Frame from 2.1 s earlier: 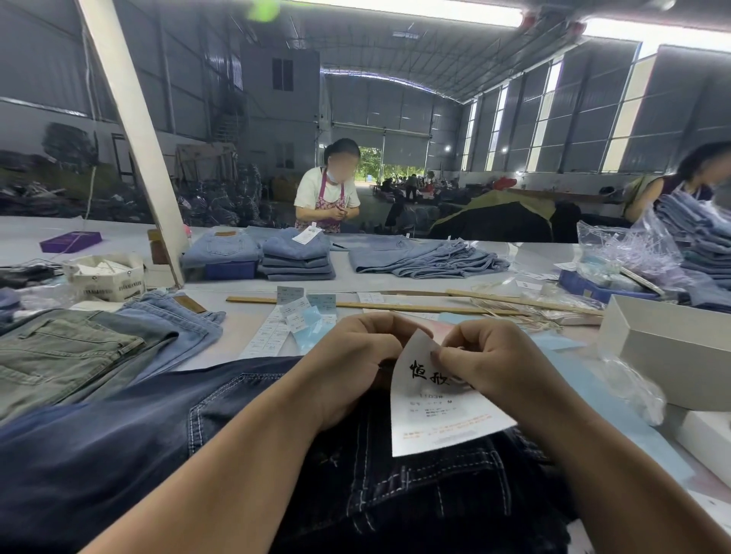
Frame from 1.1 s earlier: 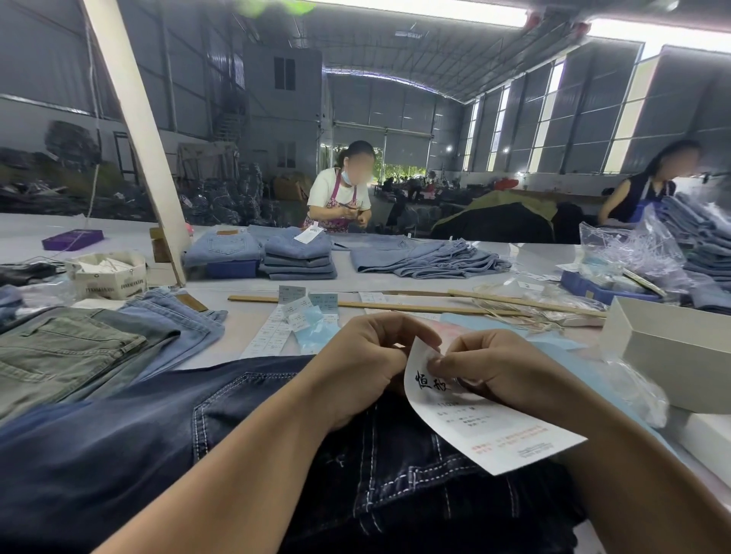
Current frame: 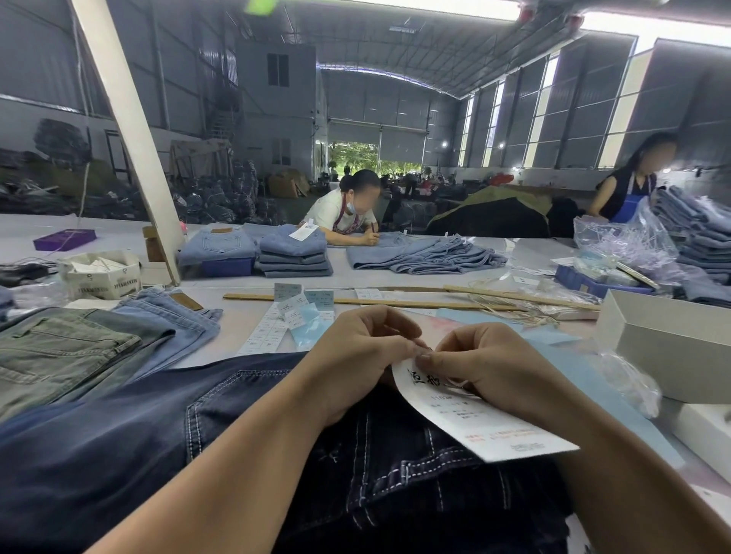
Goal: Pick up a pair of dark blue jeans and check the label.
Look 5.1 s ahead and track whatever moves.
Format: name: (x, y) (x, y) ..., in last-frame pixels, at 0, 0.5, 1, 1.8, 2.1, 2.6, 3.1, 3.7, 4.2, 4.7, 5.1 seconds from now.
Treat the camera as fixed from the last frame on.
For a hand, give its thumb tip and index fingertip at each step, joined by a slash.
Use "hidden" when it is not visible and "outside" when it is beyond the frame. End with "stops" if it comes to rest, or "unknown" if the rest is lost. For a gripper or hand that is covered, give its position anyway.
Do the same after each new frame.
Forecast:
white paper hang tag with string: (471, 416) (470, 427) (450, 406) (472, 413) (496, 437) (517, 457) (509, 454) (497, 457) stops
left hand: (423, 355)/(424, 341) (406, 358)/(417, 342) (403, 336)/(421, 336) (425, 347)/(425, 332) (415, 337)/(423, 320) (395, 346)/(408, 340) (421, 359)/(421, 364) (414, 344)/(417, 352) (386, 350)/(419, 359) (414, 362)/(423, 365) (414, 360)/(422, 364)
right hand: (406, 359)/(433, 374) (419, 349)/(429, 370) (421, 348)/(431, 371) (415, 319)/(426, 355) (405, 327)/(436, 370) (421, 350)/(438, 382) (421, 358)/(429, 393) (420, 370)/(438, 395) (427, 363)/(446, 391) (420, 353)/(434, 382) (423, 354)/(439, 384)

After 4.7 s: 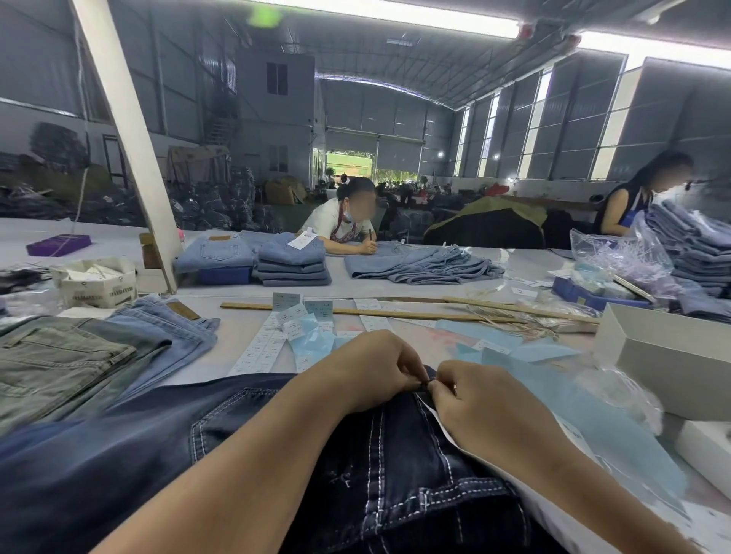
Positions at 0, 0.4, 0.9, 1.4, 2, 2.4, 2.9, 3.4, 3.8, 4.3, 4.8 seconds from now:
white paper hang tag with string: (514, 482) (515, 485) (503, 488) (500, 495) (505, 498) (509, 488) (506, 475) (509, 473) (505, 473) (503, 479) (507, 473)
left hand: (421, 380)/(430, 384) (420, 379)/(429, 382) (436, 381)/(439, 390) (439, 383)/(433, 394) (430, 370)/(429, 385) (410, 374)/(432, 377) (424, 380)/(430, 386) (392, 381)/(426, 382) (407, 380)/(427, 374) (415, 374)/(420, 374) (424, 375)/(418, 376)
right hand: (428, 373)/(444, 403) (431, 374)/(448, 406) (433, 375)/(444, 402) (438, 378)/(440, 390) (440, 376)/(439, 392) (438, 373)/(435, 379) (433, 375)/(433, 387) (432, 375)/(419, 368) (429, 376)/(431, 375) (425, 380)/(429, 380) (418, 374)/(420, 364)

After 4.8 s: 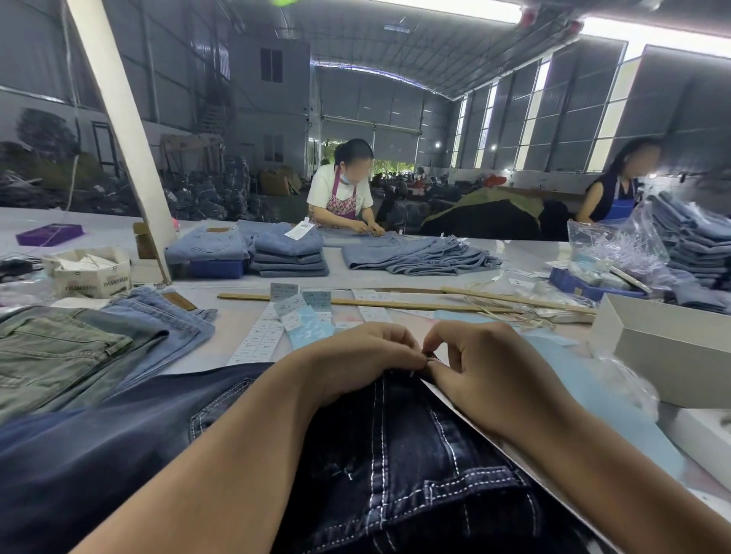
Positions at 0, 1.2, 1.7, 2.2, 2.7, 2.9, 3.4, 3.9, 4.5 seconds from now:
white paper hang tag with string: (512, 459) (507, 451) (505, 454) (504, 436) (483, 418) (481, 413) (471, 416) (462, 413) (453, 413)
left hand: (428, 363)/(422, 364) (398, 365)/(425, 358) (416, 354)/(420, 362) (401, 318)/(407, 318) (407, 309)/(414, 311) (405, 300)/(408, 302) (424, 331)/(426, 330) (422, 332)/(427, 333) (414, 323)/(415, 323)
right hand: (422, 362)/(424, 353) (422, 360)/(421, 357) (427, 360)/(421, 360) (453, 346)/(435, 334) (427, 354)/(413, 334) (432, 329)/(419, 305) (421, 329)/(426, 302) (423, 329)/(422, 319) (405, 358)/(411, 340)

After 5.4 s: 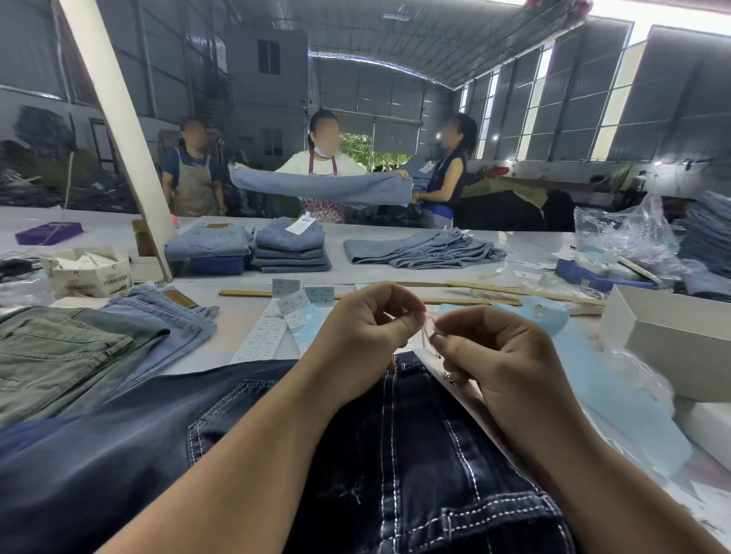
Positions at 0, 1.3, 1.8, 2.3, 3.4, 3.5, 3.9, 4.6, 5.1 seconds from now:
dark blue jeans: (331, 463) (331, 463) (331, 463) (331, 463) (331, 463) (331, 463) (331, 463) (331, 463) (348, 482)
white paper hang tag with string: (474, 409) (475, 411) (473, 409) (472, 411) (473, 410) (473, 411) (473, 411) (510, 444) (590, 488)
left hand: (423, 315)/(425, 317) (424, 326)/(441, 320) (420, 325)/(414, 315) (421, 326)/(418, 317) (426, 330)/(413, 319) (427, 329)/(411, 318) (432, 333)/(407, 320) (418, 333)/(412, 319) (441, 336)/(435, 342)
right hand: (429, 336)/(431, 330) (447, 319)/(440, 322) (441, 327)/(437, 326) (436, 328)/(436, 332) (435, 330)/(434, 333) (435, 330)/(433, 335) (427, 337)/(431, 341) (452, 382)/(460, 360) (557, 414)/(555, 355)

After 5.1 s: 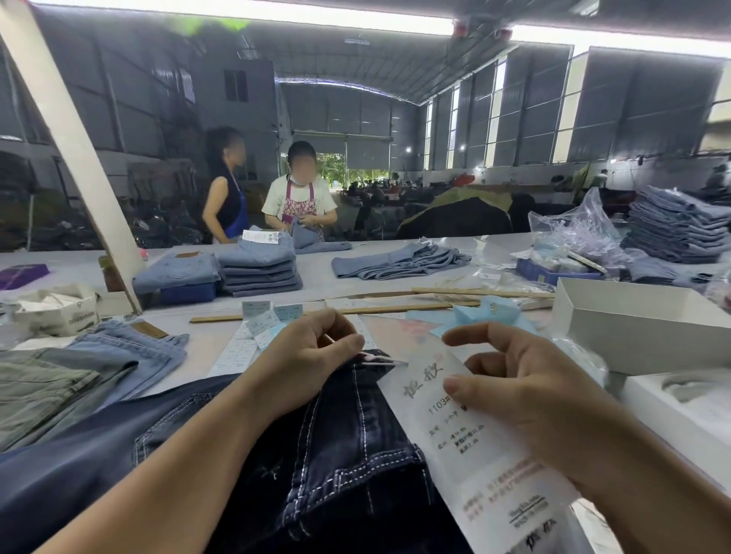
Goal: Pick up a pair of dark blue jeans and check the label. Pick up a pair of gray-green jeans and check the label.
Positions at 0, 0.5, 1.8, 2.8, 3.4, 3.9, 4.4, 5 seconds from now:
dark blue jeans: (280, 468) (243, 512) outside stops
white paper hang tag with string: (474, 445) (372, 407) hidden hidden hidden hidden hidden hidden
gray-green jeans: (40, 396) (40, 396) outside outside outside outside outside outside
left hand: (363, 335)/(359, 341) (340, 324)/(335, 350) outside outside outside outside outside outside
right hand: (436, 386)/(436, 339) (409, 378)/(390, 361) outside outside (5, 459)/(14, 456) outside outside/(45, 402) outside

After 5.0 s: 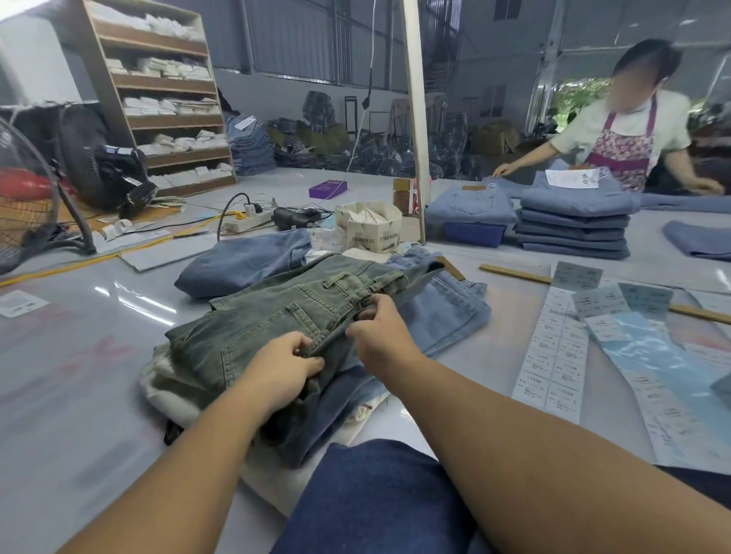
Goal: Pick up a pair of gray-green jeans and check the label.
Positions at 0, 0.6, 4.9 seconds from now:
left hand: (320, 363)/(316, 357) (351, 372)/(354, 369) unknown
right hand: (348, 328)/(361, 302) (380, 320)/(419, 313) unknown

